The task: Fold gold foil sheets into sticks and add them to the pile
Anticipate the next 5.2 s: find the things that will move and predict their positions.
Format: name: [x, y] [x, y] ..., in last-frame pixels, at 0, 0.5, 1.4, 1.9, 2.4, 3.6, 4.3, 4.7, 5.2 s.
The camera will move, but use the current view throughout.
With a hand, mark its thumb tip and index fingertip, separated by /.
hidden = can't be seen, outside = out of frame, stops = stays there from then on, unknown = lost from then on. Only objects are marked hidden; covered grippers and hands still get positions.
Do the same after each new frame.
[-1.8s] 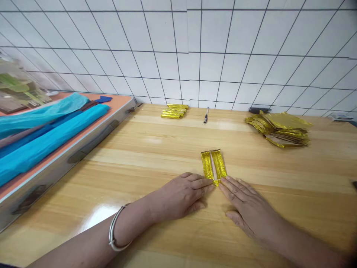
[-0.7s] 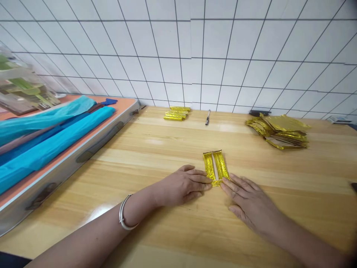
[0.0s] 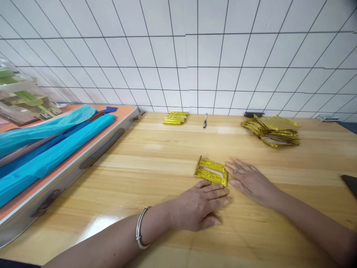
folded gold foil sheet: [212, 171] [206, 165] [205, 161] [206, 160] [206, 160] [207, 161] [205, 160] stops
left hand: [221, 226]/[232, 203] [199, 176]/[200, 155] [195, 169]/[202, 155] [196, 183]/[200, 157] [195, 163]/[201, 157] [194, 169]/[201, 160] [193, 168]/[200, 159] [191, 168]/[197, 166] [193, 166]/[194, 166]
right hand: [232, 183]/[224, 167] [223, 175]/[218, 160] [217, 173]/[211, 155] [218, 172]/[213, 156] [218, 167]/[213, 158] [221, 172]/[216, 162] [219, 171]/[212, 160] [222, 171]/[218, 168] [222, 166]/[218, 166]

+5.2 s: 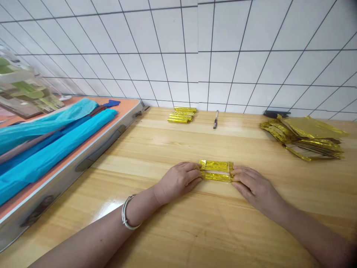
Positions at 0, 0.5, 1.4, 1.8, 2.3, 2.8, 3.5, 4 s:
left hand: [200, 180]/[202, 179] [201, 170]/[201, 177] [199, 174]/[198, 178] [199, 179]/[201, 180] [197, 181]/[197, 185] [202, 180]/[201, 181] [200, 176]/[195, 181] [199, 176]/[195, 180]
right hand: [237, 183]/[231, 182] [234, 179]/[238, 184] [234, 178]/[237, 183] [237, 182]/[235, 182] [236, 184]/[235, 186] [234, 181]/[234, 184] stops

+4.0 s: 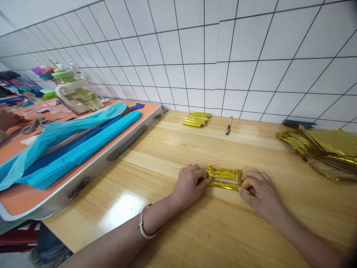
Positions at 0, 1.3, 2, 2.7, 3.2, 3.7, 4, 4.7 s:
left hand: [208, 180]/[204, 183] [211, 191]/[212, 194] [209, 195]/[215, 191] [210, 190]/[215, 188] [207, 187]/[214, 186] [205, 184]/[211, 187] [208, 190]/[216, 189] [208, 187]/[212, 189]
right hand: [244, 189]/[245, 192] [247, 191]/[239, 189] [250, 203]/[234, 191] [249, 196]/[240, 192] [251, 199]/[239, 192] [248, 196]/[239, 194] [251, 196]/[241, 191] [250, 193]/[242, 190]

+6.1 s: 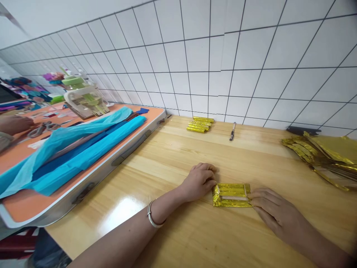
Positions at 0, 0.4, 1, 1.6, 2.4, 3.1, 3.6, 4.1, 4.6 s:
folded gold foil sheet: [232, 196] [232, 196] [232, 195] [232, 195] [237, 201] [236, 200] [236, 199] [236, 199] [238, 204]
left hand: [216, 183]/[214, 183] [217, 183]/[216, 183] [218, 214]/[218, 204] [217, 208]/[217, 210] [218, 201]/[220, 203] [218, 196]/[219, 198] [217, 191]/[215, 195] [219, 192]/[216, 193] [217, 197]/[217, 201]
right hand: [259, 209]/[250, 204] [258, 209]/[251, 207] [258, 207]/[250, 203] [259, 208]/[251, 204] [259, 204]/[256, 206] [257, 200]/[254, 203] [256, 197]/[256, 202] [257, 197]/[256, 198] [260, 201]/[259, 203]

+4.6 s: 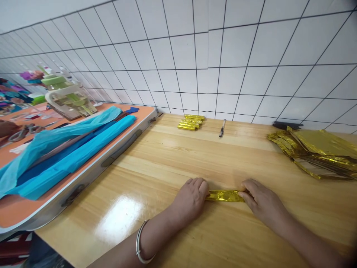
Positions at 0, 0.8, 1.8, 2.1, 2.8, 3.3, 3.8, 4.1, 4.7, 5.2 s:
folded gold foil sheet: [224, 196] [221, 195] [217, 200] [218, 199] [221, 213] [222, 210] [221, 210] [223, 198] [235, 156] [219, 153]
left hand: [205, 191]/[205, 195] [199, 189]/[202, 192] [218, 208]/[218, 190] [217, 205]/[220, 197] [220, 219]/[226, 216] [212, 209]/[210, 206] [209, 202]/[209, 205] [218, 203]/[222, 203] [230, 141]/[235, 140] [213, 137]/[215, 140]
right hand: [244, 192]/[243, 194] [249, 199]/[244, 201] [237, 207]/[228, 203] [234, 206]/[227, 203] [222, 218]/[228, 227] [223, 219]/[230, 229] [224, 219]/[234, 226] [227, 209]/[228, 213] [235, 168]/[235, 173] [220, 163]/[219, 166]

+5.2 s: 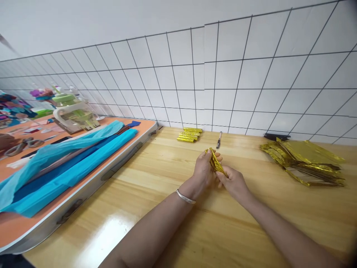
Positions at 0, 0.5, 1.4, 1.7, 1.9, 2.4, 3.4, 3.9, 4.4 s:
folded gold foil sheet: [216, 163] [224, 162] [224, 164] [229, 170] [229, 169] [227, 167] [228, 167] [226, 165] [225, 165]
left hand: [211, 148]/[213, 151] [215, 158]/[212, 160] [218, 163]/[216, 161] [228, 171]/[224, 168] [226, 170]/[223, 167] [217, 166]/[220, 162] [227, 170]/[222, 166] [219, 166]/[215, 163] [217, 166]/[213, 163]
right hand: [218, 173]/[217, 175] [235, 165]/[233, 166] [232, 169]/[231, 170] [230, 171]/[229, 171] [230, 171]/[229, 170] [235, 168]/[233, 165] [230, 171]/[230, 165] [232, 169]/[231, 164] [233, 171]/[232, 166]

